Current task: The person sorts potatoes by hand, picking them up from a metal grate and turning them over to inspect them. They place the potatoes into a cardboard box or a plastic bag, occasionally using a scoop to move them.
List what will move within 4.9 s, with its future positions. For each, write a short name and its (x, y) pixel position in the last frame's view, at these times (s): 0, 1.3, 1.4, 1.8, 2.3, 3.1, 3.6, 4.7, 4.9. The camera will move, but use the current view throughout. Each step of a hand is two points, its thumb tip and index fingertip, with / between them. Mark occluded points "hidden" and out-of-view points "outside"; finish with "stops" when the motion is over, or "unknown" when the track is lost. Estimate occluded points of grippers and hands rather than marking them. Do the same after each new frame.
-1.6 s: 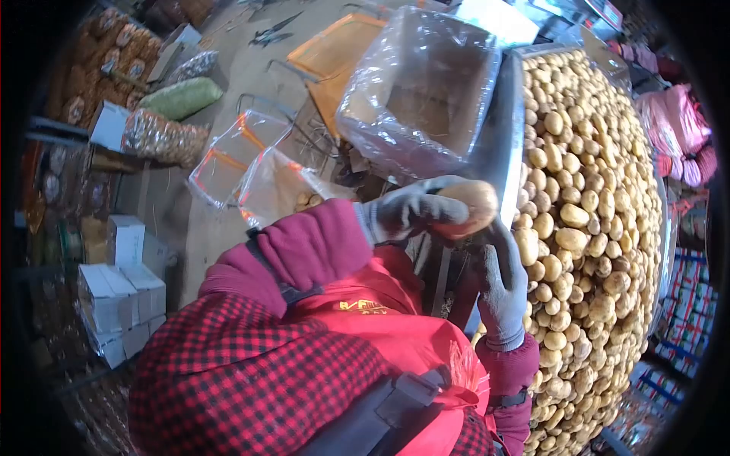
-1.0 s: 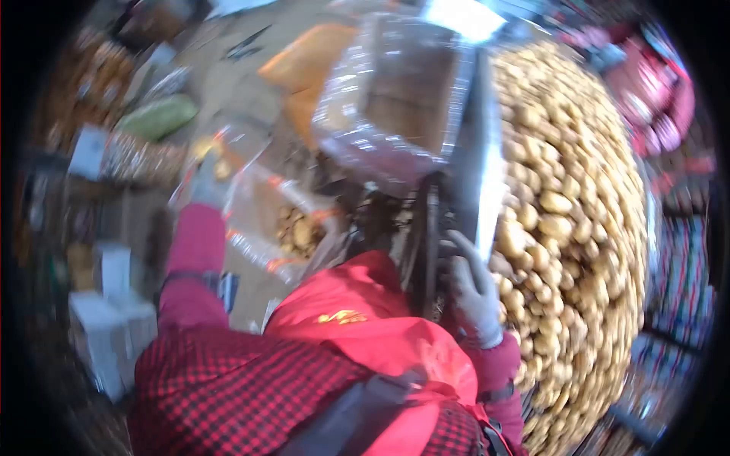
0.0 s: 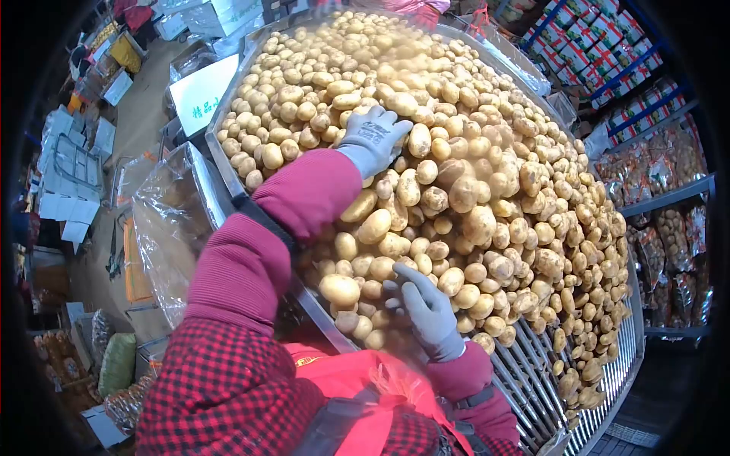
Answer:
oval potato with brown specks: hidden (436, 283) (439, 298) (451, 330) (435, 299) (286, 388) (242, 401) (228, 388) (227, 390)
oval yellow potato: hidden (435, 182) (452, 268) (463, 300) (447, 264) (262, 362) (219, 384) (235, 372) (238, 369)
plump pale potato: hidden hidden hidden hidden (386, 216) (157, 421) hidden hidden hidden
left hand: (394, 153)/(410, 130) (438, 199)/(447, 173) (458, 239)/(485, 214) (425, 247)/(451, 229) (381, 204)/(395, 187) (180, 402)/(166, 379) (271, 409)/(233, 381) (224, 395)/(230, 369) (234, 402)/(230, 372)
right hand: (406, 287)/(396, 270) (451, 269)/(435, 235) (474, 275)/(418, 262) (495, 306)/(444, 274) (489, 267)/(428, 240) (263, 370)/(253, 344) (235, 406)/(235, 392) (250, 392)/(238, 354) (243, 384)/(236, 355)

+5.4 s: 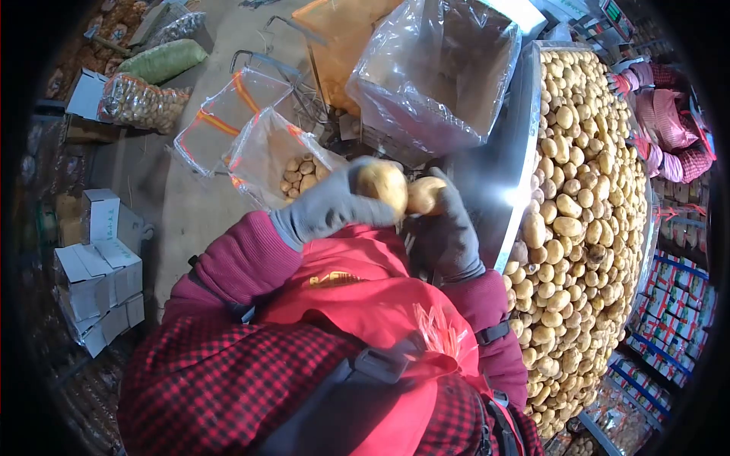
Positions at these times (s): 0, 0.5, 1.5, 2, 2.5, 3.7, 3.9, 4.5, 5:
oval potato with brown specks: (382, 188) (319, 162) hidden hidden hidden hidden hidden hidden hidden
oval yellow potato: (427, 195) (439, 193) (289, 111) hidden hidden hidden hidden hidden hidden
small yellow potato: hidden hidden hidden hidden hidden (546, 205) (394, 159) hidden hidden
left hand: (385, 214)/(398, 169) (304, 147)/(321, 138) (298, 129)/(302, 110) (466, 138)/(480, 118) (607, 224)/(618, 224) (552, 221)/(541, 216) (420, 164)/(419, 149) (517, 152)/(529, 133) (612, 203)/(620, 204)
right hand: (450, 193)/(433, 173) (468, 191)/(445, 173) (447, 192)/(424, 173) (528, 221)/(510, 194) (590, 282)/(578, 261) (565, 231)/(581, 197) (528, 226)/(540, 191) (567, 250)/(571, 230) (572, 281)/(574, 265)

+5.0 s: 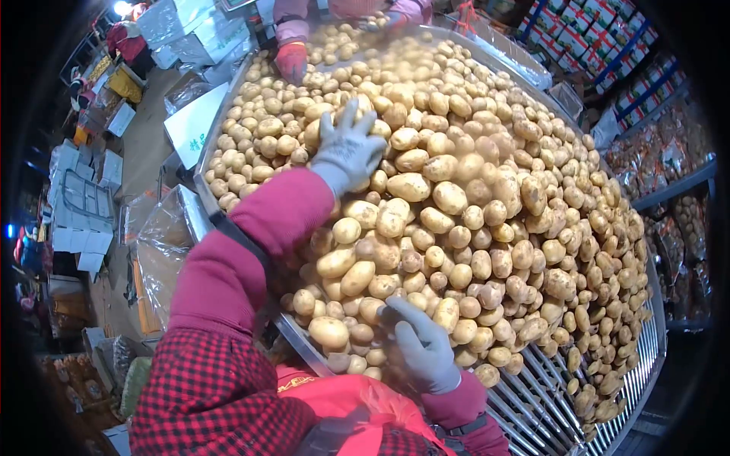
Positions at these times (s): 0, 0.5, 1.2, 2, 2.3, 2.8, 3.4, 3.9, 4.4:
oblong tan potato: hidden (314, 130) (418, 296) (431, 329) stops
large pale potato with dark marks: hidden hidden hidden hidden hidden hidden hidden (415, 172) (359, 231)
left hand: (375, 158)/(384, 139) (315, 145)/(309, 118) (356, 154)/(344, 130) (350, 178)/(345, 157) (366, 146)/(368, 120) (307, 109)/(298, 98) (431, 168)/(443, 147) (417, 187)/(415, 139) (381, 255)/(378, 217)
right hand: (400, 328)/(391, 304) (408, 325)/(394, 303) (459, 281)/(407, 268) (453, 281)/(406, 264) (438, 279)/(402, 267) (433, 289)/(406, 269) (439, 281)/(399, 270) (442, 279)/(401, 268) (439, 281)/(397, 273)

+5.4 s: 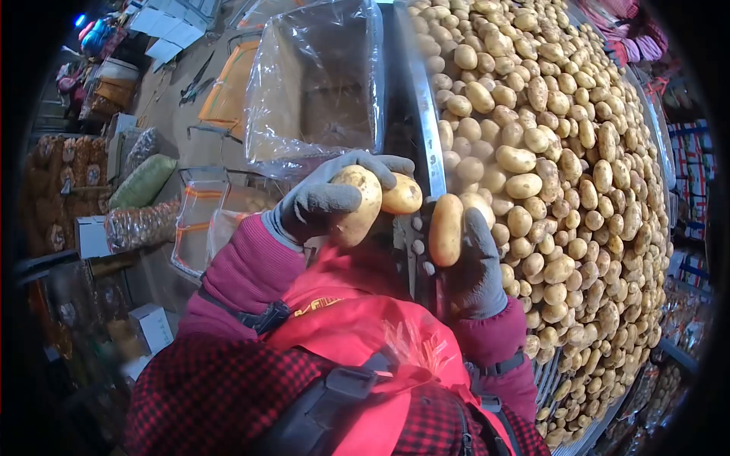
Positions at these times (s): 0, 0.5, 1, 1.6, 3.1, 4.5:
oblong tan potato: (446, 229) (448, 246) (375, 318) (453, 244) hidden hidden
large pale potato with dark marks: (355, 205) (363, 244) (314, 257) hidden hidden hidden
small speckled potato: (400, 195) (407, 250) hidden hidden hidden hidden
left hand: (357, 200)/(395, 183) (371, 274)/(392, 227) (320, 259)/(317, 246) (344, 237)/(334, 190) (532, 113)/(544, 86) (563, 190)/(559, 220)
right hand: (478, 212)/(437, 205) (426, 275)/(475, 213) (376, 298)/(345, 322) (487, 241)/(460, 209) (619, 222)/(636, 202) (636, 322)/(628, 296)

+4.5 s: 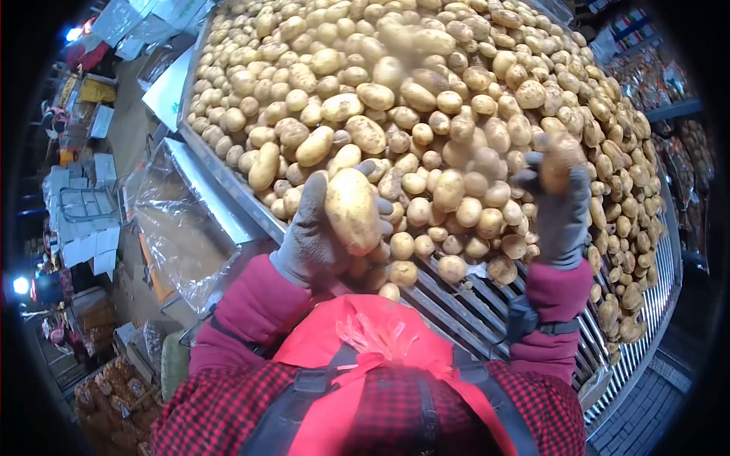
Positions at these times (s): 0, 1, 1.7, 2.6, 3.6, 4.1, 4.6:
large long pale potato: (352, 211) (273, 289) (278, 326) hidden hidden hidden hidden
brown blotched potato: (561, 162) (312, 241) (258, 294) hidden hidden hidden hidden
oblong yellow potato: hidden hidden hidden hidden (541, 173) (226, 255) (135, 281)
left hand: (309, 173)/(371, 172) (272, 318)/(275, 244) (291, 360)/(278, 294) (195, 322)/(193, 321) (377, 214)/(365, 150) (206, 260)/(223, 232) (132, 280)/(137, 278)
right hand: (573, 163)/(543, 142) (331, 231)/(295, 234) (285, 277)/(270, 288) (305, 291)/(291, 295) (558, 171)/(547, 155) (410, 207)/(395, 191) (407, 203)/(392, 189)

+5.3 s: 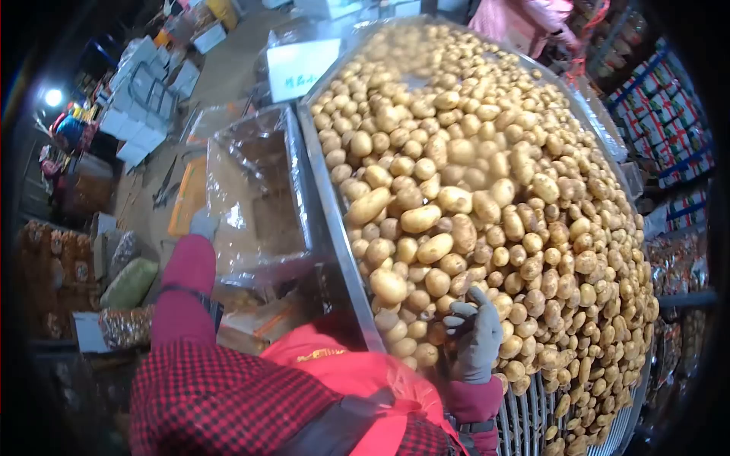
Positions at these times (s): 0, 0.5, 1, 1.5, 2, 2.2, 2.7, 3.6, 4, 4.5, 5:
small round potato: hidden hidden hidden hidden (479, 114) (534, 172) (528, 243) (515, 251) (510, 250) (475, 294) (412, 337)
long speckled potato: hidden hidden hidden (522, 162) (522, 162) (522, 162) (522, 162) (522, 162) (530, 167) (466, 255) (400, 297)
left hand: (219, 213)/(211, 206) (234, 191)/(228, 184) (535, 150)/(547, 131) (503, 118)/(497, 109) (478, 124)/(483, 110) (533, 171)/(545, 154) (521, 98)/(514, 86) (508, 127)/(509, 114) (513, 169)/(531, 155) (456, 275)/(461, 240) (264, 356)/(280, 341)
right hand: (488, 306)/(474, 291) (489, 303)/(477, 289) (518, 257)/(520, 241) (518, 254)/(521, 240) (528, 260)/(528, 243) (568, 242)/(546, 221) (537, 238)/(515, 226) (533, 231)/(509, 220) (536, 223)/(517, 209) (490, 255)/(463, 239) (394, 320)/(409, 278)

